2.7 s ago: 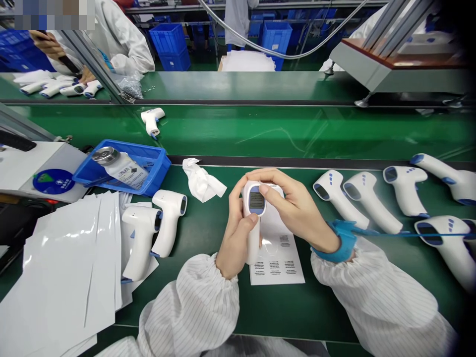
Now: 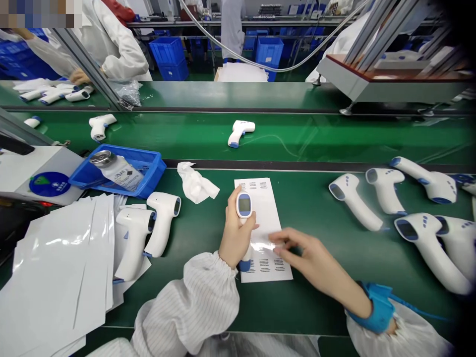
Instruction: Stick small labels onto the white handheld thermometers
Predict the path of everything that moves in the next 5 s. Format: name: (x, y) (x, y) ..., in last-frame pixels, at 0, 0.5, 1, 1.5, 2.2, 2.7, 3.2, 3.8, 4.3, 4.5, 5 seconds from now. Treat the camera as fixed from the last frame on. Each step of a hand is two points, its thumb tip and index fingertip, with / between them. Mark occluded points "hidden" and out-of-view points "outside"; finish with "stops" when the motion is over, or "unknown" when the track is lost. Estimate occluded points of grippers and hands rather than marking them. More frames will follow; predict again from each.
white handheld thermometer: (244, 216) (246, 216) (201, 221) (119, 221) (145, 222) (133, 228) (74, 259) (53, 273) (53, 273) (42, 272) (52, 264)
white wiping cloth: (196, 183) (196, 183) (196, 183) (186, 194) (195, 218) (191, 183) (129, 173) (136, 174) (129, 171) (128, 170) (133, 172)
left hand: (257, 212)/(242, 186) (256, 211)/(242, 186) (222, 212)/(200, 192) (164, 209)/(144, 191) (178, 212)/(168, 191) (174, 219)/(157, 192) (134, 237)/(123, 211) (123, 242)/(111, 215) (125, 241)/(110, 214) (122, 239)/(101, 214) (125, 237)/(105, 214)
right hand: (272, 248)/(266, 244) (276, 233)/(272, 236) (218, 184)/(221, 182) (174, 180)/(178, 183) (179, 223)/(168, 224) (161, 161)/(153, 163) (96, 160)/(105, 167) (110, 160)/(111, 167) (109, 159)/(107, 164) (102, 170)/(104, 157) (106, 174)/(112, 159)

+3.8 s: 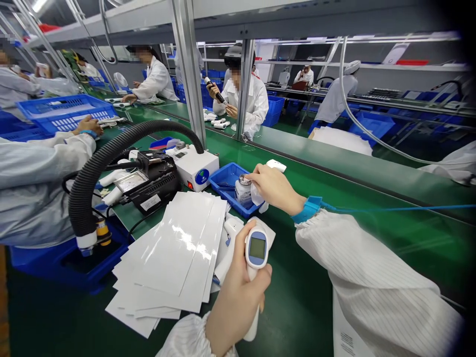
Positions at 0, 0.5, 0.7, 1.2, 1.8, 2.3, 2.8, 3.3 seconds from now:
white handheld thermometer: (256, 262) (255, 261) (252, 257) (253, 255) (251, 257) (246, 243) (266, 252) (273, 260)
white wiping cloth: (255, 193) (252, 189) (250, 187) (248, 189) (249, 185) (266, 225) (294, 244) (299, 251)
left hand: (268, 258)/(251, 223) (268, 258)/(250, 223) (265, 253)/(244, 218) (264, 252)/(244, 219) (263, 253)/(241, 219) (260, 242)/(238, 208) (291, 272)/(258, 216) (292, 286)/(265, 224)
right hand: (254, 179)/(246, 181) (253, 178)/(245, 179) (243, 182)/(245, 172) (239, 184)/(244, 174) (243, 180)/(244, 171) (273, 212)/(252, 205) (300, 268)/(274, 259) (310, 256)/(280, 245)

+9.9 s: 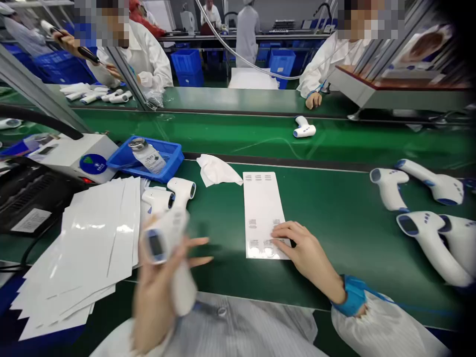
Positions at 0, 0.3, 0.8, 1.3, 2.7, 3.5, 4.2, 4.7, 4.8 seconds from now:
white handheld thermometer: (168, 250) (252, 229) (252, 225) (252, 228) (254, 225) (253, 222) (257, 125) (254, 117) (254, 117)
white handheld thermometer: (303, 128) (303, 128) (303, 128) (303, 128) (303, 128) (303, 128) (303, 128) (206, 97) (205, 88)
left hand: (205, 238)/(180, 211) (261, 230)/(246, 207) (265, 230)/(251, 206) (268, 237)/(252, 205) (264, 239)/(250, 206) (254, 230)/(249, 208) (234, 183)/(234, 173) unknown
right hand: (273, 238)/(271, 239) (273, 238)/(268, 241) (270, 265)/(275, 272) (260, 219)/(262, 223) (259, 214)/(260, 219) (259, 208)/(256, 211) (257, 150)/(261, 149) (214, 125)/(216, 119) (218, 120)/(222, 113)

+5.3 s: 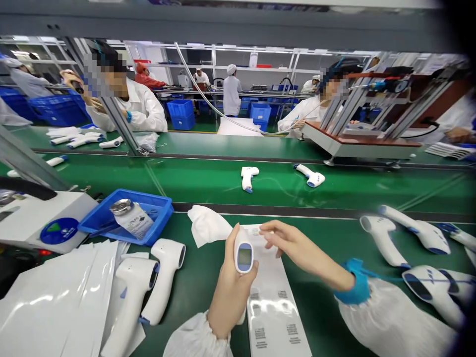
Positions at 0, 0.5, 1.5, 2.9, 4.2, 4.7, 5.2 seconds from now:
white handheld thermometer: (244, 263) (257, 282) (261, 277) (262, 279) (263, 279) (258, 266) (256, 263)
left hand: (256, 254)/(239, 225) (272, 276)/(248, 247) (276, 273)/(255, 244) (267, 278)/(253, 245) unknown
right hand: (263, 234)/(257, 235) (288, 293)/(283, 289) (270, 278)/(274, 285) (263, 258)/(266, 263) (264, 258)/(267, 262) (269, 256)/(270, 259) (269, 278)/(274, 263)

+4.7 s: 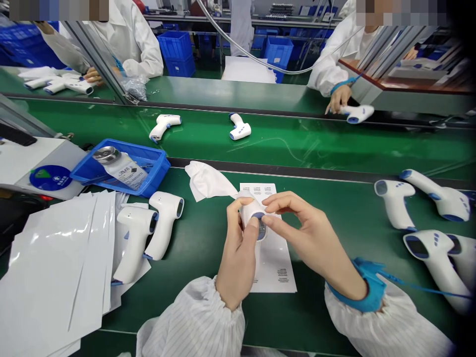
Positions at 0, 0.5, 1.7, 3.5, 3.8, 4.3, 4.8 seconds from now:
white handheld thermometer: (254, 220) (252, 218) (253, 234) (206, 117) stops
white handheld thermometer: (239, 128) (239, 128) (239, 128) (211, 196) (203, 206) (226, 216) (232, 233)
white handheld thermometer: (358, 113) (358, 113) (358, 113) hidden (276, 128) (403, 193) (359, 230)
left hand: (251, 213)/(251, 203) (253, 214)/(251, 200) (265, 250)/(254, 201) (232, 195)/(205, 174) (226, 192)/(193, 169) (246, 209)/(222, 180) (249, 224)/(230, 200)
right hand: (266, 211)/(268, 214) (264, 231)/(271, 218) (264, 209)/(250, 202) (256, 135)/(251, 133) (283, 145)/(278, 138) (334, 197)/(339, 199) (257, 239)/(250, 242)

